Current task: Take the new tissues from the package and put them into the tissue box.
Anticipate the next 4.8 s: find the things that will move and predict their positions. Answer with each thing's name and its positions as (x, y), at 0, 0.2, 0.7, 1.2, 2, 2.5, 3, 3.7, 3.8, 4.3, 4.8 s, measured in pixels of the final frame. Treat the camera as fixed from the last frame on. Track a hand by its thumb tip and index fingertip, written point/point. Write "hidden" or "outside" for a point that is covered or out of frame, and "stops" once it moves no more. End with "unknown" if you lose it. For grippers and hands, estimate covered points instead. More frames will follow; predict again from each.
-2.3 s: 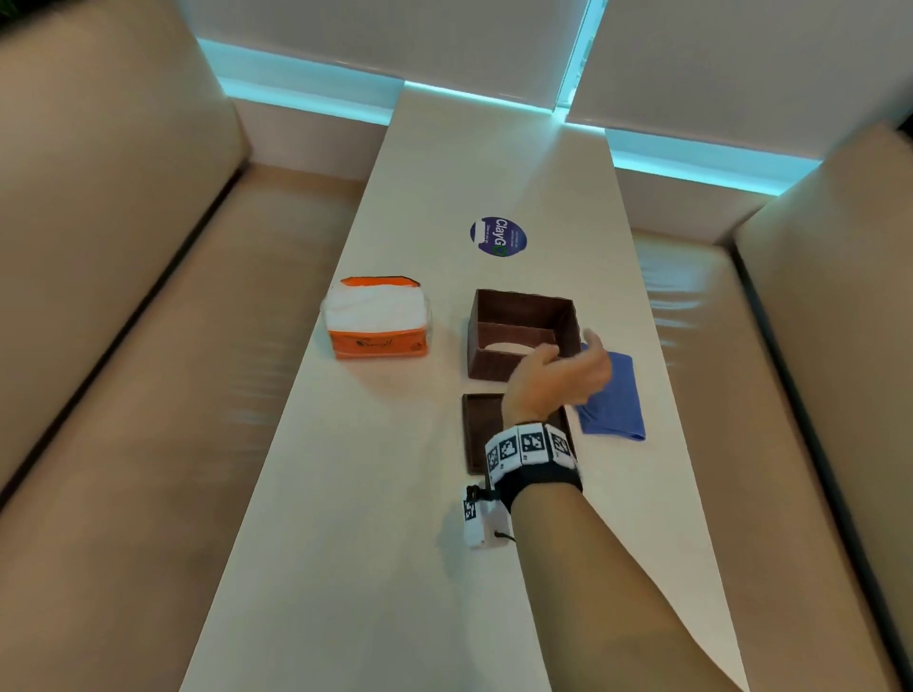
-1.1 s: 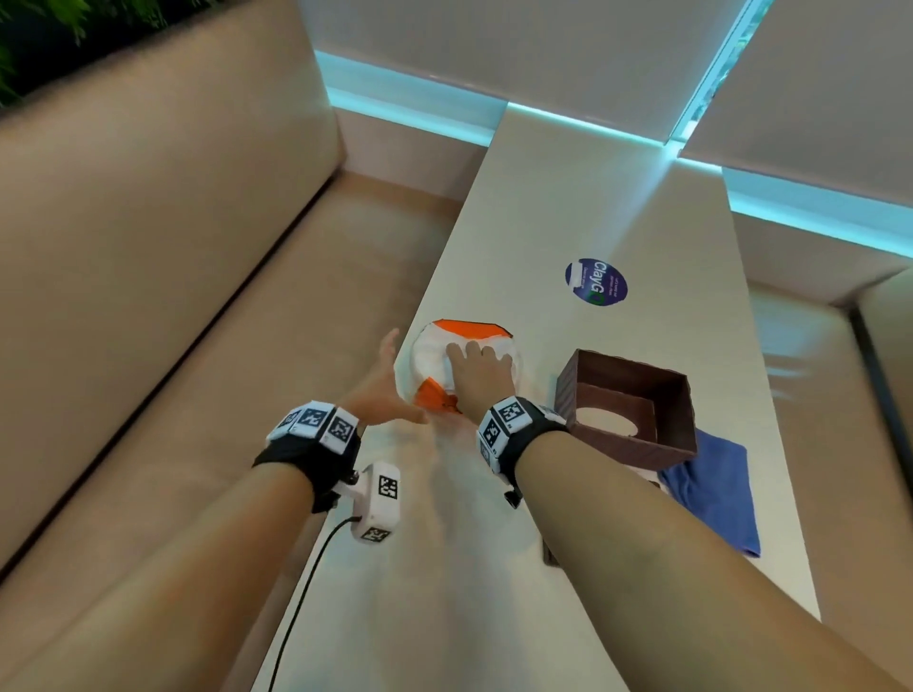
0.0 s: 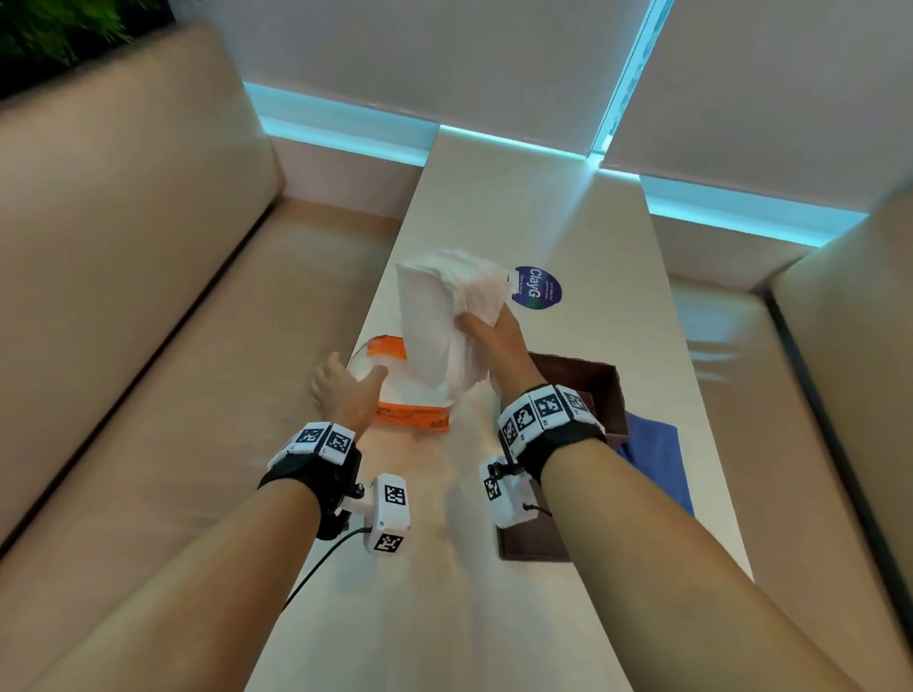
stack of white tissues: (449, 318) (496, 318) (548, 360) (555, 374) (548, 380) (560, 409) (559, 420) (550, 388) stops
left hand: (379, 368)/(335, 355) (460, 341)/(442, 329) (541, 365)/(532, 353) (551, 390)/(552, 362) (542, 353)/(538, 354) (512, 367)/(529, 371) (544, 390)/(549, 386) (555, 375)/(546, 366) (558, 376)/(548, 366) (564, 384)/(569, 371) (525, 377)/(544, 376)
right hand: (453, 317)/(461, 293) (509, 321)/(501, 307) (612, 343)/(576, 343) (590, 374)/(590, 364) (565, 402)/(604, 364) (581, 414)/(593, 386) (581, 419)/(605, 369) (570, 382)/(595, 340) (565, 378)/(570, 357) (583, 372)/(571, 374) (603, 363)/(651, 357)

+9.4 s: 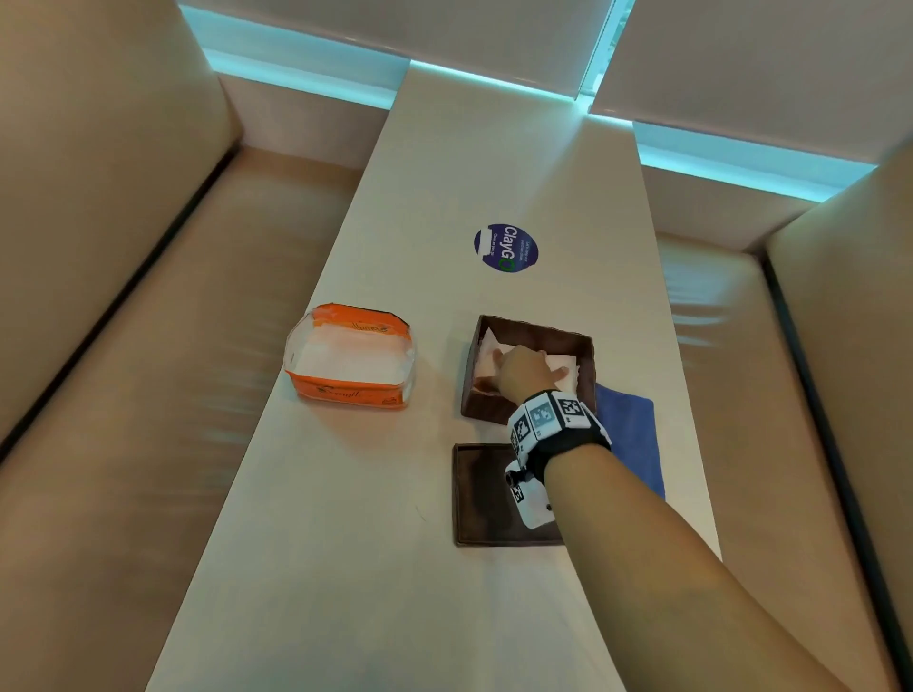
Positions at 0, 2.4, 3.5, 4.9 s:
stack of white tissues: (352, 354) hidden (433, 302) (516, 329)

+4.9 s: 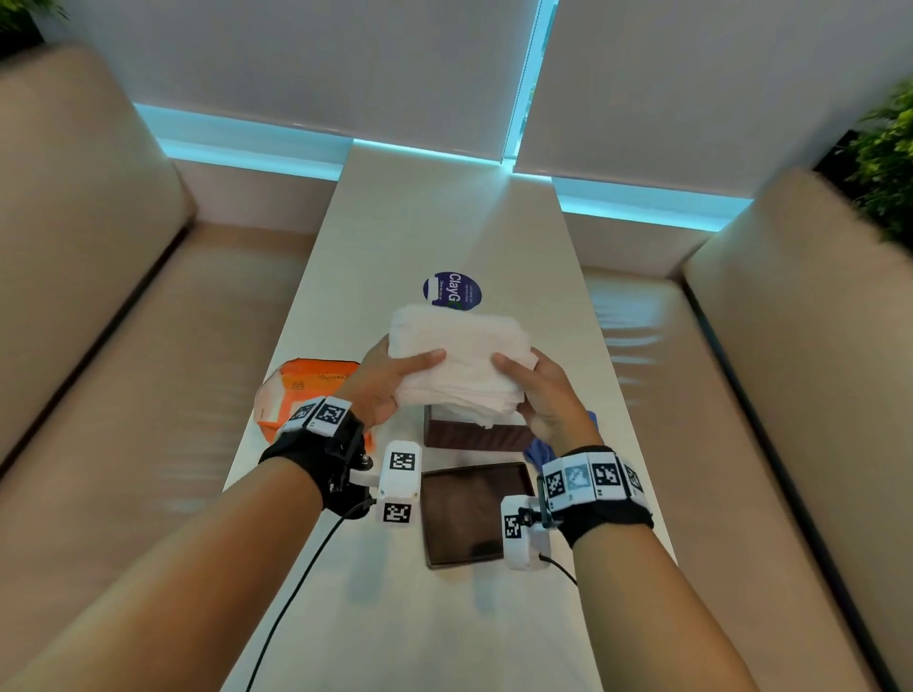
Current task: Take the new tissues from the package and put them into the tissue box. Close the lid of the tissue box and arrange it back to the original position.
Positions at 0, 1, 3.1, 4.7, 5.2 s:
flat brown tissue box lid: (479, 514) (479, 514) (479, 514) (479, 514) (481, 469)
stack of white tissues: (459, 358) (422, 356) hidden (487, 391) hidden
left hand: (443, 353)/(441, 333) (422, 355)/(440, 330) unknown
right hand: (492, 353)/(493, 339) (437, 349)/(457, 346) unknown

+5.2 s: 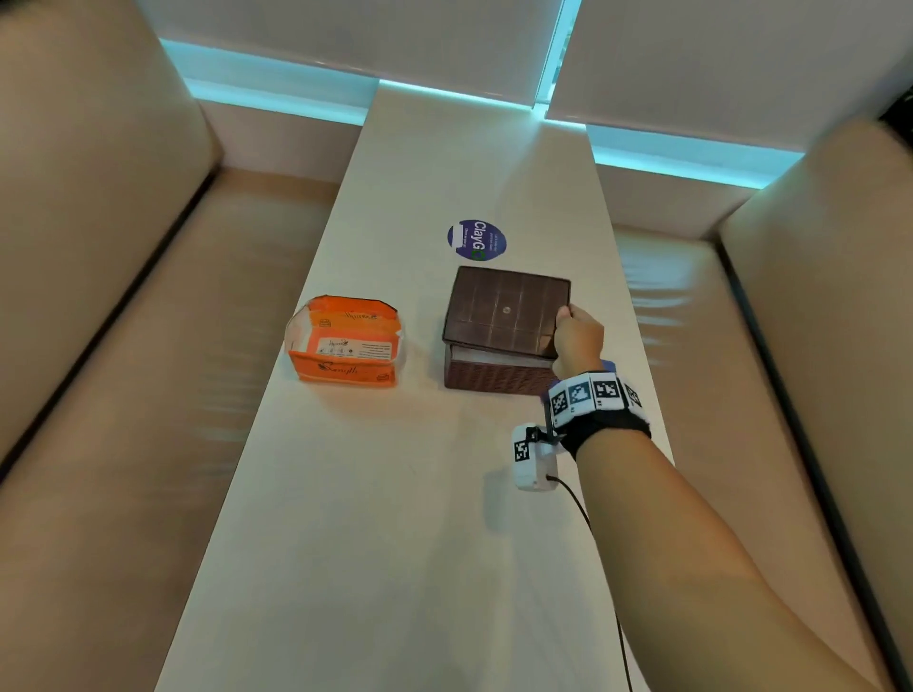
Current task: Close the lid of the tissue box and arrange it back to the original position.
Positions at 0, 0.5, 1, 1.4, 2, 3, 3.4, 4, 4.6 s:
brown tissue box: (502, 357) (502, 357) (502, 357) (502, 357) (502, 357) (502, 357) (509, 354) (510, 328) (508, 336)
flat brown tissue box lid: (483, 379) (497, 346) (507, 321) (510, 322) (507, 333) (507, 337) (504, 339) (501, 332) hidden

